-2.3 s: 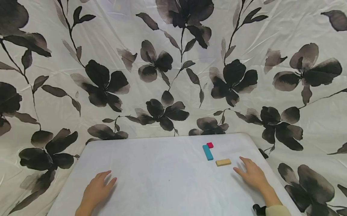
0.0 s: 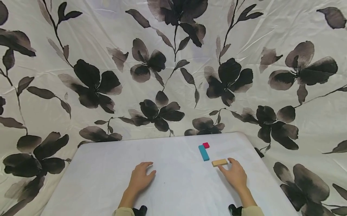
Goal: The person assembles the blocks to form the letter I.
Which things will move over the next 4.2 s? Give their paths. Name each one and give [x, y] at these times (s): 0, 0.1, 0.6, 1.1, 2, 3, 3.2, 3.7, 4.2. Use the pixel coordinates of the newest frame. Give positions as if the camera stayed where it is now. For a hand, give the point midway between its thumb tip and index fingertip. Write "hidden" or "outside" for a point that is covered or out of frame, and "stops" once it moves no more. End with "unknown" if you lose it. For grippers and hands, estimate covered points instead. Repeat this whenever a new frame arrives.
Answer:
left hand: [149, 166] [151, 165] [158, 162] [165, 160] [180, 155] [191, 153] [193, 153] [196, 152] [197, 152]

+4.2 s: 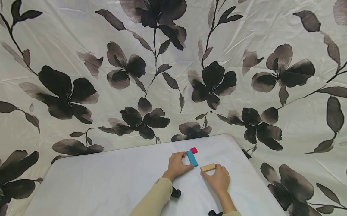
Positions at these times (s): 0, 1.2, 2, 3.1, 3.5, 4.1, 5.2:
blue rectangular block: [192, 158] [191, 160] [190, 161] [181, 166] [176, 168] [171, 172] [160, 175]
plain wooden rectangular block: [208, 167] [208, 167] [208, 168] [199, 172] [193, 174] [186, 178] [172, 185]
left hand: [185, 158] [186, 159] [184, 160] [175, 165] [170, 168] [165, 171] [155, 173]
right hand: [203, 168] [204, 167] [204, 167] [193, 171] [188, 173] [181, 178] [166, 184]

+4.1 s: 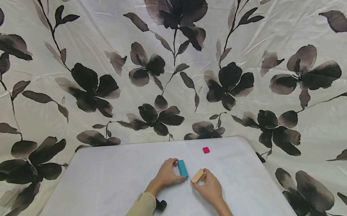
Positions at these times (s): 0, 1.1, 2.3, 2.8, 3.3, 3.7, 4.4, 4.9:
blue rectangular block: [183, 169] [172, 171] [170, 170] stops
plain wooden rectangular block: [197, 176] [184, 181] [177, 186] [176, 185] [175, 187] [174, 187] stops
left hand: [177, 167] [167, 168] [165, 168] stops
right hand: [192, 175] [178, 180] [171, 184] [171, 184] [169, 185] [169, 185] stops

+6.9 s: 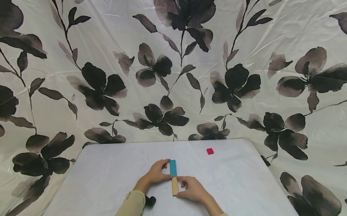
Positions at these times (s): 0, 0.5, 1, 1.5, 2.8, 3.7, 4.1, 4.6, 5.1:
left hand: [167, 167] [168, 167] [167, 167] [168, 167] [168, 167] [168, 167] [168, 170] [167, 174] [168, 175]

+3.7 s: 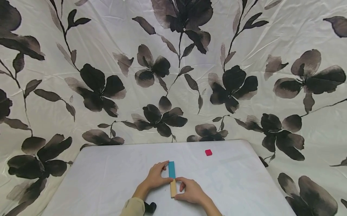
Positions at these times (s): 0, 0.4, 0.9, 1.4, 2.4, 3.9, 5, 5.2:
left hand: [167, 168] [166, 172] [166, 175] [166, 176] stops
right hand: [169, 187] [170, 187] [170, 187] [170, 187] [170, 188] [174, 176] [194, 159] [197, 156]

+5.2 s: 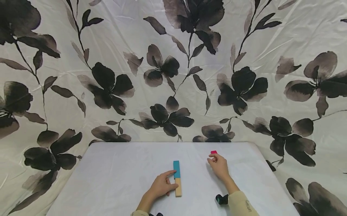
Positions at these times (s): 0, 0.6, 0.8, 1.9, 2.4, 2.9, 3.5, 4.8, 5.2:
small red cube: [214, 152] [214, 152] [214, 152] [214, 152] [213, 153] [209, 151] [197, 148] [184, 151] [184, 152]
right hand: [203, 157] [212, 154] [212, 153] [210, 154] [209, 154] [205, 152] [193, 148] [180, 150] [180, 151]

